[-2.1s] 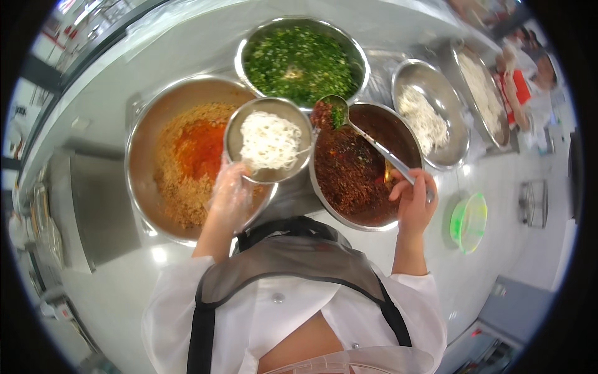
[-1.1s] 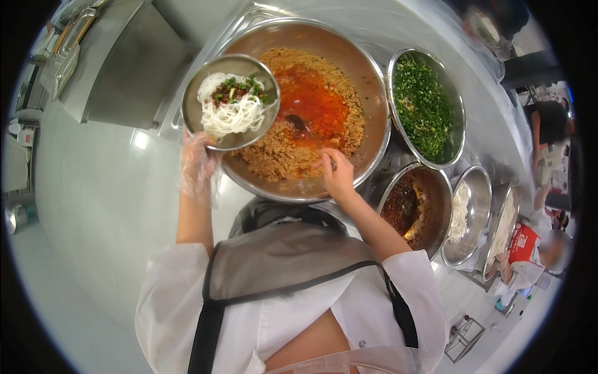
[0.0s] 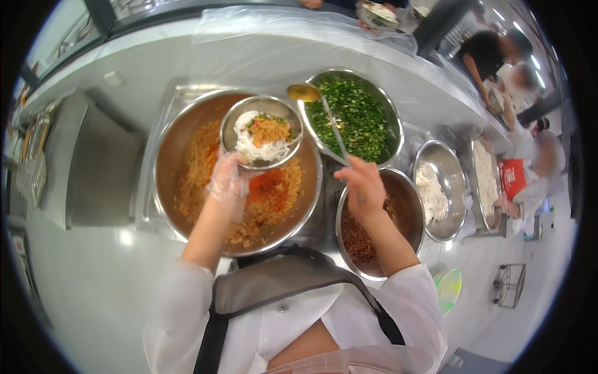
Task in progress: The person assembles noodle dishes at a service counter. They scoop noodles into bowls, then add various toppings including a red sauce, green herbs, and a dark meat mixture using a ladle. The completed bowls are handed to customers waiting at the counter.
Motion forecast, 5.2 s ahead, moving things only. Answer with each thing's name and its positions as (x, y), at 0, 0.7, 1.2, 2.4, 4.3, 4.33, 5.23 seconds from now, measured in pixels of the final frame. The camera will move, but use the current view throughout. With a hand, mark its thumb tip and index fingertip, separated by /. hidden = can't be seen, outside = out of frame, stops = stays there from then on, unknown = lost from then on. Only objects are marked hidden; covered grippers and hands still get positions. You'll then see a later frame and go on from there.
long-handled steel ladle: (328, 112) (341, 119) (356, 136) (378, 139) (307, 179) (302, 173) (231, 159)
small steel bowl of noodles: (262, 133) (274, 14) hidden hidden hidden hidden hidden
small steel bowl of noodles: (378, 17) (378, 17) hidden (283, 68) (262, 188) (256, 190) (138, 209)
left hand: (244, 158)/(238, 135) (261, 21)/(257, 21) (264, 42)/(257, 49) (256, 84)/(261, 75) (252, 212)/(235, 184) (247, 213)/(229, 185) (167, 232)/(153, 213)
right hand: (348, 175)/(345, 170) (349, 120)/(349, 117) (357, 136)/(357, 131) (410, 151)/(402, 149) (344, 243)/(338, 241) (343, 237)/(337, 236) (246, 154)/(244, 155)

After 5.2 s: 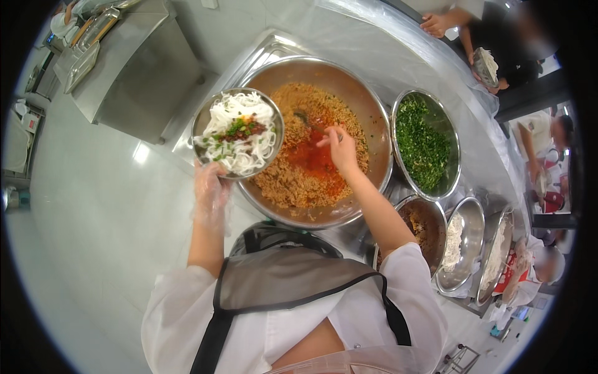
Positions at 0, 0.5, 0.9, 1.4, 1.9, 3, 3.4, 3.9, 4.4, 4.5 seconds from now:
long-handled steel ladle: (313, 127) (345, 127) (348, 137) (349, 180) (303, 150) (363, 166) (364, 171) (375, 174) (389, 183) (388, 184)
small steel bowl of noodles: (237, 133) (255, 137) (317, 135) (351, 118) (340, 49) outside outside outside hidden hidden
left hand: (222, 170)/(211, 143) (247, 165)/(225, 134) (295, 152)/(275, 123) (290, 108)/(286, 88) (291, 39)/(294, 33) (350, 24)/(353, 31) (390, 50)/(387, 60) (431, 59)/(415, 61) (442, 40)/(416, 41) (443, 41)/(419, 41)
right hand: (331, 130)/(326, 130) (386, 128)/(377, 128) (359, 191)/(358, 180) (373, 202)/(370, 196) (307, 183)/(306, 179) (360, 196)/(359, 191) (361, 200)/(358, 190) (372, 208)/(373, 200) (405, 205)/(398, 205) (407, 204)/(400, 202)

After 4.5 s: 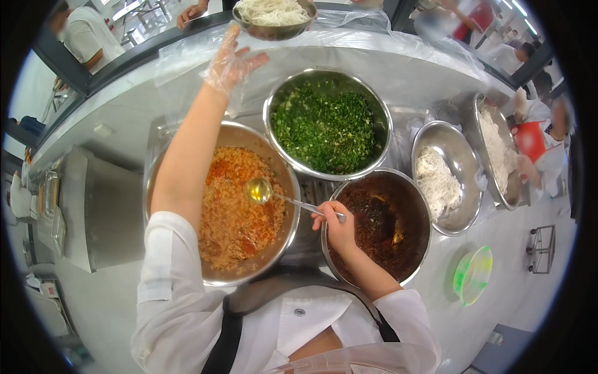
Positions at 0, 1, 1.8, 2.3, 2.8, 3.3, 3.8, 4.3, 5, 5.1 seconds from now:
long-handled steel ladle: (292, 201) (337, 127) (347, 133) (304, 178) (377, 229) (356, 235) (369, 218) (276, 210) (233, 194) (237, 191)
small steel bowl of noodles: (274, 16) (231, 110) (255, 166) (263, 173) (270, 191) (267, 195) (268, 200) (245, 205) (170, 226) (174, 225)
left hand: (239, 27)/(238, 43) (221, 144)/(222, 124) (246, 200)/(236, 170) (253, 204)/(241, 174) (251, 224)/(249, 190) (248, 227)/(246, 197) (252, 228)/(251, 200) (234, 232)/(228, 210) (177, 253)/(166, 236) (181, 252)/(168, 235)
right hand: (325, 206)/(319, 208) (347, 131)/(344, 130) (379, 139)/(368, 138) (332, 237)/(324, 233) (396, 241)/(391, 240) (374, 246)/(367, 245) (410, 258)/(397, 253) (318, 261)/(308, 261) (244, 188)/(243, 190) (252, 177)/(251, 180)

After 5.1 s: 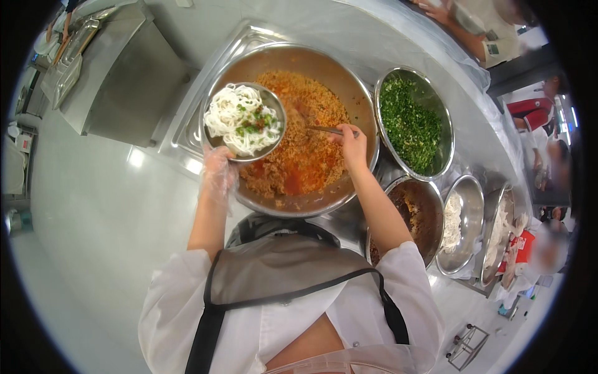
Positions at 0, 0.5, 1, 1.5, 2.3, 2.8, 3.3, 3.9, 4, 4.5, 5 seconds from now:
long-handled steel ladle: (320, 128) (335, 110) (429, 119) (415, 128) (436, 160) (396, 221) (388, 230) (420, 203) (387, 187) (323, 115) (307, 122)
small steel bowl of noodles: (244, 122) (294, 108) (338, 30) outside hidden hidden hidden hidden hidden hidden hidden
small steel bowl of noodles: hidden (482, 24) (482, 24) (482, 24) (482, 24) (468, 96) (427, 151) (384, 165) (371, 161) (255, 130) (214, 126)
left hand: (232, 153)/(219, 128) (278, 132)/(265, 110) (319, 45)/(320, 35) outside outside/(371, 1) (377, 39)/(375, 35) (339, 135)/(334, 114) (331, 172)/(330, 144) (323, 173)/(326, 145) (236, 164)/(232, 137) (206, 162)/(207, 143)
right hand: (344, 125)/(338, 126) (352, 163)/(348, 153) (440, 131)/(436, 127) (424, 136)/(419, 134) (450, 177)/(444, 173) (401, 236)/(397, 233) (398, 246)/(391, 243) (417, 262)/(416, 254) (382, 246)/(386, 239) (342, 129)/(338, 126) (332, 119)/(327, 119)

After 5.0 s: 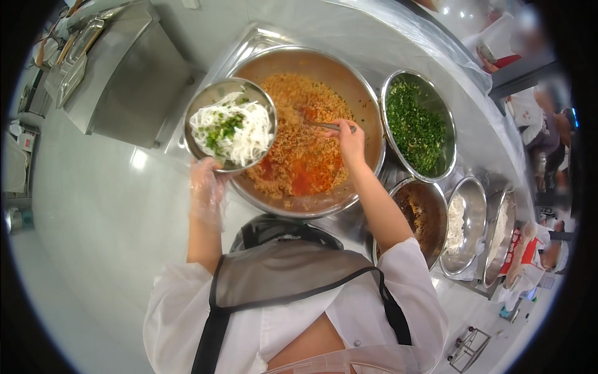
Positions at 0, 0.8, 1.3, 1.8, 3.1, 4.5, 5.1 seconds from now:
long-handled steel ladle: (316, 123) (425, 109) (413, 126) (425, 129) (399, 220) (405, 146) (326, 140)
small steel bowl of noodles: (230, 124) (332, 95) outside outside hidden hidden hidden
small steel bowl of noodles: hidden hidden hidden hidden (405, 82) (345, 155) (253, 130)
left hand: (217, 162)/(217, 143) (314, 119)/(310, 93) (329, 8)/(327, 7) outside (369, 86)/(365, 72) (314, 172)/(310, 145) (238, 158)/(234, 135)
right hand: (341, 121)/(335, 121) (426, 155)/(426, 148) (418, 130)/(415, 129) (438, 138)/(432, 136) (398, 232)/(396, 230) (414, 207)/(410, 203) (345, 143)/(340, 143)

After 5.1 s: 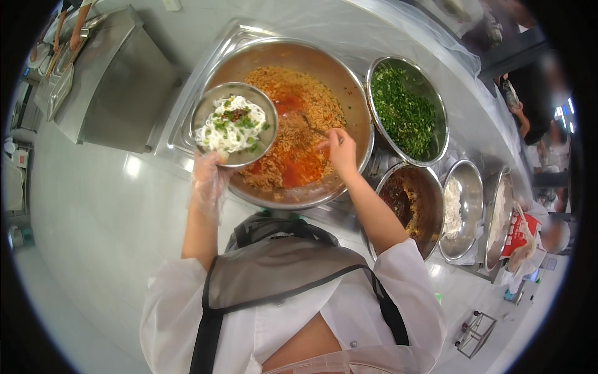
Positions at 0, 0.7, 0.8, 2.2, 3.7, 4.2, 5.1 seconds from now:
long-handled steel ladle: (312, 130) (353, 106) (364, 106) (400, 110) (388, 211) (424, 220) (339, 121)
small steel bowl of noodles: (234, 124) (309, 100) (315, 99) outside hidden hidden hidden
small steel bowl of noodles: hidden outside outside outside (382, 124) (397, 156) (261, 122)
left hand: (223, 153)/(218, 131) (288, 127)/(286, 104) (292, 125)/(292, 101) outside (316, 126)/(318, 109) (336, 154)/(338, 141) (245, 151)/(242, 130)
right hand: (332, 132)/(327, 133) (364, 168)/(365, 155) (371, 165)/(373, 153) (407, 115)/(403, 114) (393, 223)/(389, 221) (437, 245)/(431, 239) (368, 134)/(360, 131)

